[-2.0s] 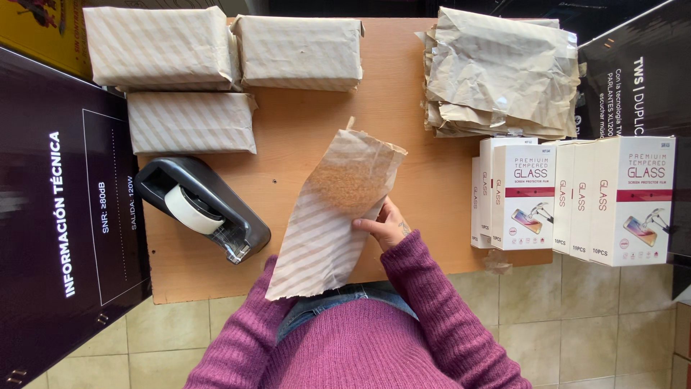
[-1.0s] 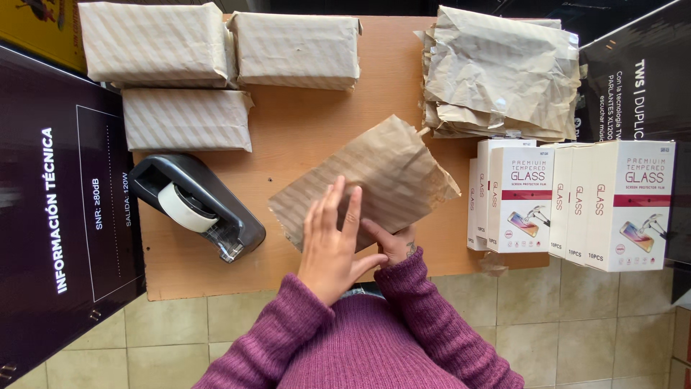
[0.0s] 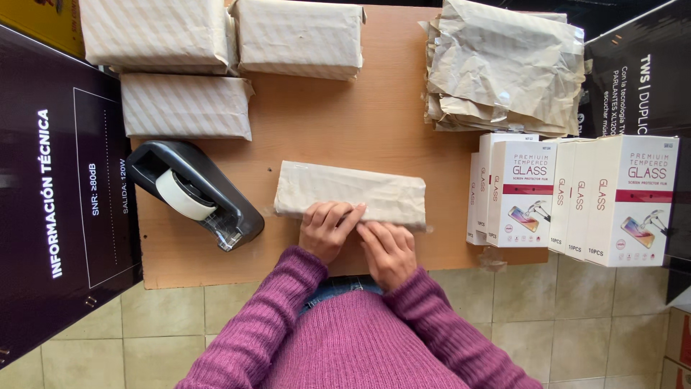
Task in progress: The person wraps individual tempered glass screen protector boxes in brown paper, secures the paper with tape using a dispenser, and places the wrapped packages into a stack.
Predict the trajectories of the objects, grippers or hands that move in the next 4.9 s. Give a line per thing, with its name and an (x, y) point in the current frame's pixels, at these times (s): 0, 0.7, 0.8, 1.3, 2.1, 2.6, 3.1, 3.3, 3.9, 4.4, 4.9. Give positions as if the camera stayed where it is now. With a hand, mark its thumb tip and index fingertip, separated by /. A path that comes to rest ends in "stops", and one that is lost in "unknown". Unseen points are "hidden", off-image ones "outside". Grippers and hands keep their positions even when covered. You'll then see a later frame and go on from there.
box wrapped in striped brown paper: (351, 196) (346, 192) (346, 192) (339, 190) (337, 191) (336, 191) (336, 191) (336, 191) (342, 192) (349, 190) (349, 189)
left hand: (352, 215)/(362, 208) (318, 237)/(316, 226) (268, 243)/(254, 239) (221, 230)/(224, 227) (215, 250)/(224, 246) (229, 252)/(236, 247) (242, 241)/(242, 245) (245, 243)/(248, 254) (344, 238)/(324, 196) (351, 210)/(332, 189) (345, 211)/(327, 194)
right hand: (362, 241)/(358, 227) (351, 227)/(346, 211) (349, 228)/(345, 210) (344, 230)/(338, 209) (341, 233)/(336, 211) (341, 234)/(335, 212) (342, 235)/(335, 212) (342, 234)/(335, 212) (359, 227)/(356, 218) (373, 218)/(367, 210) (362, 214)/(350, 202)

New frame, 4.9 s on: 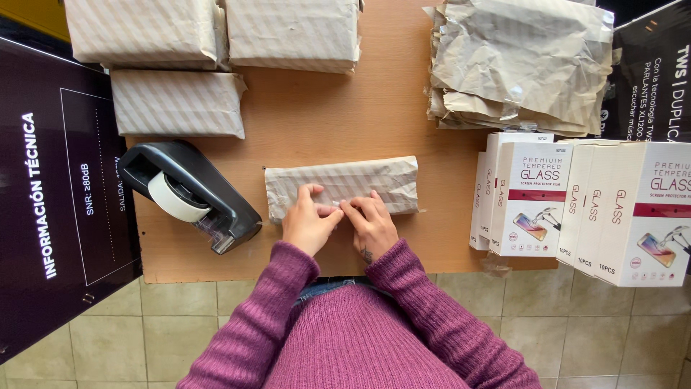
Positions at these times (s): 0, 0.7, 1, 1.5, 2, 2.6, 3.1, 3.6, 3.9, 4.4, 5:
box wrapped in striped brown paper: (341, 189) (339, 190) (339, 192) (340, 190) (353, 207) (346, 221) (348, 224) (347, 223) (345, 225) stops
left hand: (337, 212)/(319, 193) (342, 240)/(342, 208) (337, 241)/(338, 204) (326, 225)/(337, 160) (326, 182)/(302, 164) (324, 166)/(318, 150) (325, 176)/(331, 164) (321, 176)/(316, 170) (315, 177)/(319, 169) (326, 184)/(329, 167) (327, 186)/(332, 174)
right hand: (355, 215)/(343, 202) (352, 228)/(341, 205) (356, 233)/(341, 214) (379, 224)/(371, 221) (362, 176)/(357, 155) (348, 161)/(349, 155) (349, 169)/(361, 161) (351, 167)/(365, 164) (356, 168)/(356, 159) (357, 174)/(361, 165) (351, 180)/(359, 172)

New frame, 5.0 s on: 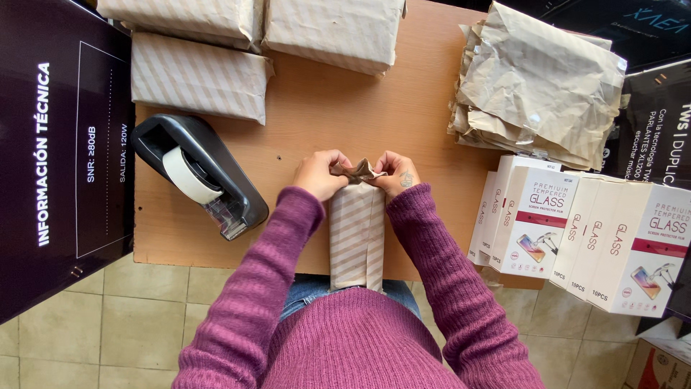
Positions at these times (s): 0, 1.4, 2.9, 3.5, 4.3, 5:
box wrapped in striped brown paper: (356, 228) (360, 230) (341, 220) (300, 238) (302, 233) (314, 237)
left hand: (344, 182)/(350, 170) (355, 230)/(347, 195) (289, 296)/(286, 285) (220, 225)/(227, 226) (240, 235)/(240, 235) (284, 267)/(275, 264)
right hand: (364, 179)/(373, 172) (371, 189)/(377, 174) (355, 163)/(358, 152) (294, 189)/(293, 178) (299, 183)/(301, 173) (319, 198)/(324, 187)

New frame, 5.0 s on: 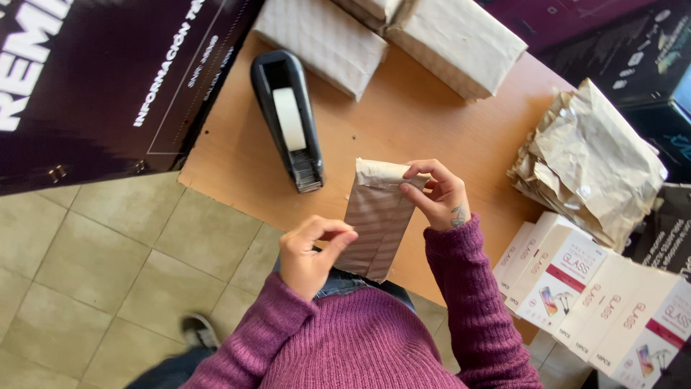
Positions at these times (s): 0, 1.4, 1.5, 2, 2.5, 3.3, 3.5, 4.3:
box wrapped in striped brown paper: (380, 219) (480, 272) (476, 272) (452, 218) (452, 247) (411, 255) stops
left hand: (359, 234)/(353, 229) (496, 259)/(500, 253) (488, 263)/(498, 255) (418, 190)/(409, 180) (471, 231)/(464, 178) (422, 201)/(423, 208) (411, 204)/(413, 206) (428, 218)/(427, 206)
right hand: (399, 185)/(407, 176) (499, 263)/(505, 256) (494, 262)/(499, 253) (467, 241)/(492, 220) (453, 249)/(476, 187) (447, 224)/(440, 215) (444, 221)/(439, 209) (443, 212)/(450, 208)

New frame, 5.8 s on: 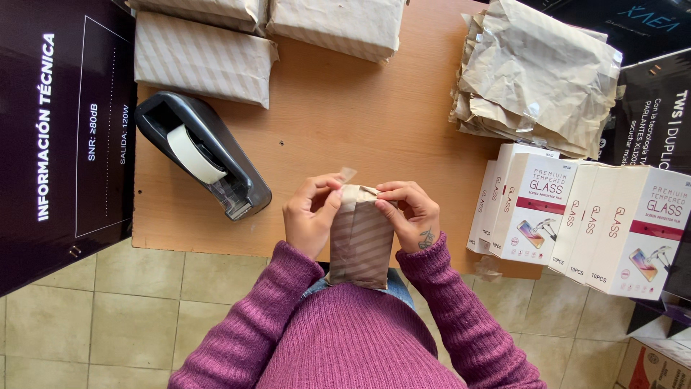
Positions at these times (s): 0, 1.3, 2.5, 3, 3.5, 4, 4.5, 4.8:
box wrapped in striped brown paper: (361, 236) (348, 241) (316, 243) (303, 240) (299, 233) (300, 233) (306, 235) (320, 224)
left hand: (340, 191)/(339, 189) (331, 209)/(343, 199) (298, 214)/(282, 216) (231, 206)/(231, 204) (217, 216)/(229, 217) (248, 222)/(248, 221) (263, 241)/(255, 247) (306, 245)/(283, 231)
right hand: (377, 201)/(379, 197) (361, 216)/(376, 173) (317, 217)/(300, 207) (309, 213)/(294, 209) (310, 205)/(294, 200) (313, 202)/(294, 196) (325, 216)/(306, 209) (335, 227)/(319, 232)

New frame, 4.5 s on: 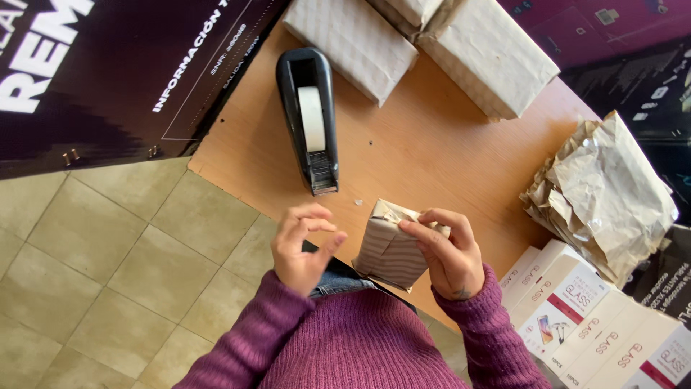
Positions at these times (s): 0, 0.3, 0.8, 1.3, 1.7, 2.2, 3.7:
box wrapped in striped brown paper: (396, 246) (421, 245) (460, 246) (467, 247) (469, 247) (457, 271) (445, 114)
left hand: (343, 230)/(330, 232) (420, 264)/(409, 243) (425, 266)/(415, 233) (421, 269)/(400, 234) (416, 267)/(392, 231) (444, 284)/(462, 267) (439, 170)/(431, 129)
right hand: (424, 239)/(408, 224) (431, 254)/(421, 253) (440, 257)/(435, 265) (429, 271)/(440, 280) (432, 275)/(429, 280) (461, 283)/(452, 285) (457, 164)/(469, 167)

